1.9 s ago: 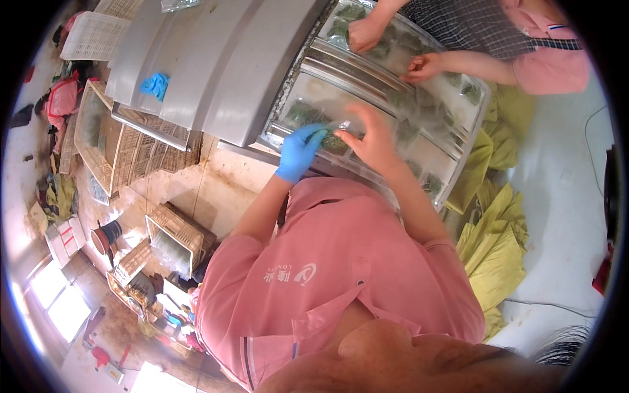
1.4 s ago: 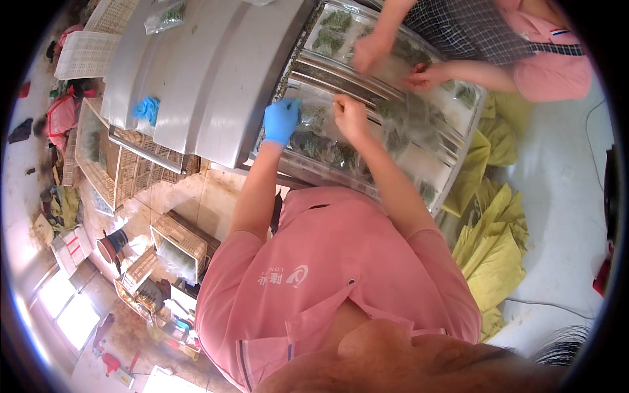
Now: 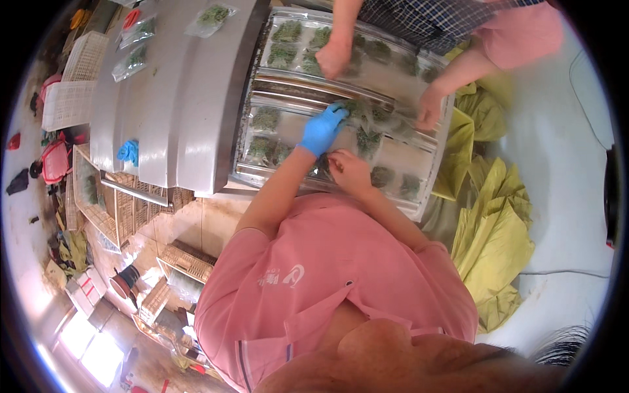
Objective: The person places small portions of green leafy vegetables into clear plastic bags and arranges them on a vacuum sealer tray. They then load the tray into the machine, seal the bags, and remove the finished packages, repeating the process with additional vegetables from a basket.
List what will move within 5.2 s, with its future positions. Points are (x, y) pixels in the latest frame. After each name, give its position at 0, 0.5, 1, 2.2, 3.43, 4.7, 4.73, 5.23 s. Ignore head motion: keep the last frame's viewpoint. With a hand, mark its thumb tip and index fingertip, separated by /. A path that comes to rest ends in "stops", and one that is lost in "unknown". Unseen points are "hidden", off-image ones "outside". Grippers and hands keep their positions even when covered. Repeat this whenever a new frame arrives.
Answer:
clear bag of greens: (355, 111) (320, 139) (302, 130) (296, 124) stops
clear bag of greens: (368, 142) (368, 142) (368, 142) (346, 155) (329, 135) stops
clear bag of greens: (387, 119) (387, 119) (387, 119) (387, 119) (390, 139) (384, 142) stops
left hand: (341, 119)/(340, 109) (300, 127)/(298, 126) (285, 111)/(281, 108) (334, 149)/(335, 138) (325, 105)/(322, 104) (340, 112)/(340, 108) (341, 113)/(343, 109) (350, 139)/(351, 125)
right hand: (332, 161)/(331, 156) (337, 126)/(337, 118) (327, 132)/(330, 125) (363, 142)/(362, 140) (393, 157)/(403, 145) (396, 150)/(394, 145) stops

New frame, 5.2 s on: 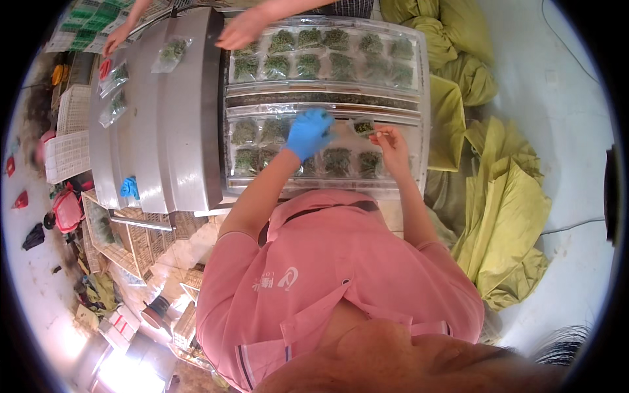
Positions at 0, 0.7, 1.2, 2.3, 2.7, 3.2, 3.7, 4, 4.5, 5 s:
clear bag of greens: (364, 128) (345, 141) (346, 133) stops
clear bag of greens: (114, 108) (114, 108) (114, 108) (117, 112) (132, 94) (124, 94) (127, 90) (116, 87) (292, 180) (366, 158)
clear bag of greens: (115, 79) (115, 79) (115, 79) (115, 79) (115, 79) (115, 80) (116, 79) (102, 78) (320, 144) (382, 145)
left hand: (330, 131)/(328, 118) (337, 128)/(330, 122) (334, 117)/(331, 112) (112, 126)/(116, 122) (116, 97)/(122, 101) (112, 88)/(112, 90) (119, 84)/(119, 81) (113, 81)/(108, 79) (293, 145)/(300, 137) (369, 127)/(371, 128)
right hand: (379, 133)/(377, 131) (365, 132)/(368, 130) (365, 119)/(368, 114) (384, 122)/(386, 116) (377, 119)/(379, 119) (364, 118)/(367, 117) (369, 127)/(370, 126) (364, 127)/(366, 126) (334, 125)/(331, 120) (394, 131)/(401, 127)

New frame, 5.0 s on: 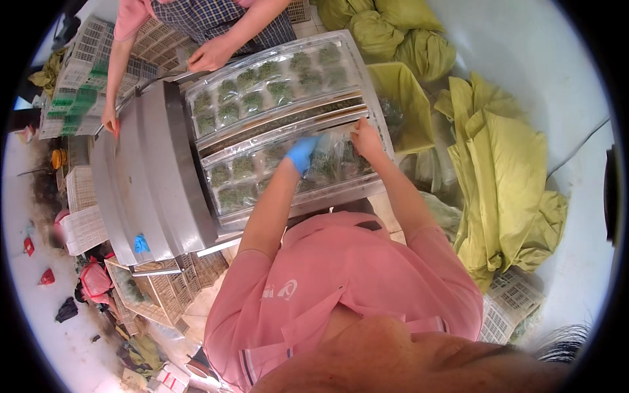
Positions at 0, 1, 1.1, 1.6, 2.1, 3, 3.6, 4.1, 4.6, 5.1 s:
clear bag of greens: (322, 165) (336, 162) (338, 165) (336, 157) (331, 162) (357, 149) (345, 140) (337, 138) stops
clear bag of greens: (347, 148) (345, 136) (350, 142) (358, 153) (344, 140) hidden hidden (356, 133) (362, 131) (362, 131)
left hand: (323, 136)/(327, 137) (323, 137)/(326, 133) (326, 140)/(329, 138) (327, 128)/(330, 130) (316, 140)/(314, 136) (344, 131)/(340, 130) (335, 126)/(326, 122) (318, 150)/(310, 150) (162, 284)/(149, 283) (156, 263)/(153, 265)
right hand: (354, 132)/(359, 125) (344, 120)/(344, 123) (352, 126)/(354, 124) (356, 126)/(358, 122) (345, 147)/(343, 136) (371, 134)/(369, 131) (361, 147)/(358, 131) (364, 145)/(358, 131) (340, 161)/(339, 148) (300, 168)/(301, 150)

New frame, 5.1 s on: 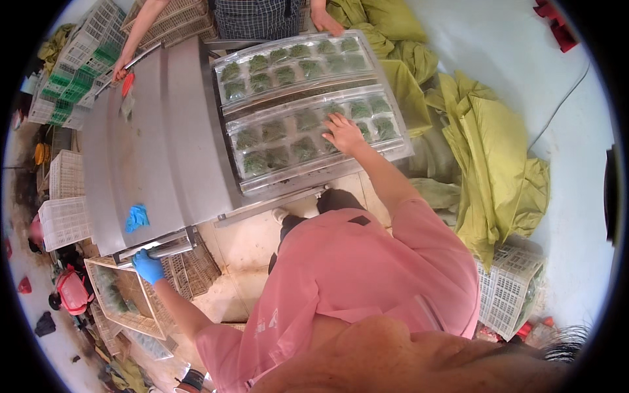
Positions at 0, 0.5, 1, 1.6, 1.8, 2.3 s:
stainless steel vacuum sealer lid: (155, 145) (165, 127) (266, 116) (332, 110) (315, 107) (240, 133)
left hand: (151, 250)/(146, 252) (139, 258)/(138, 253) (223, 219)/(214, 234) (346, 195)/(339, 195) (346, 195)/(342, 197) (274, 187)/(264, 176)
right hand: (325, 135)/(326, 121) (318, 208)/(314, 197) (517, 304)/(500, 322) (507, 193)/(479, 235) (401, 130)/(391, 157) (281, 172)/(283, 186)

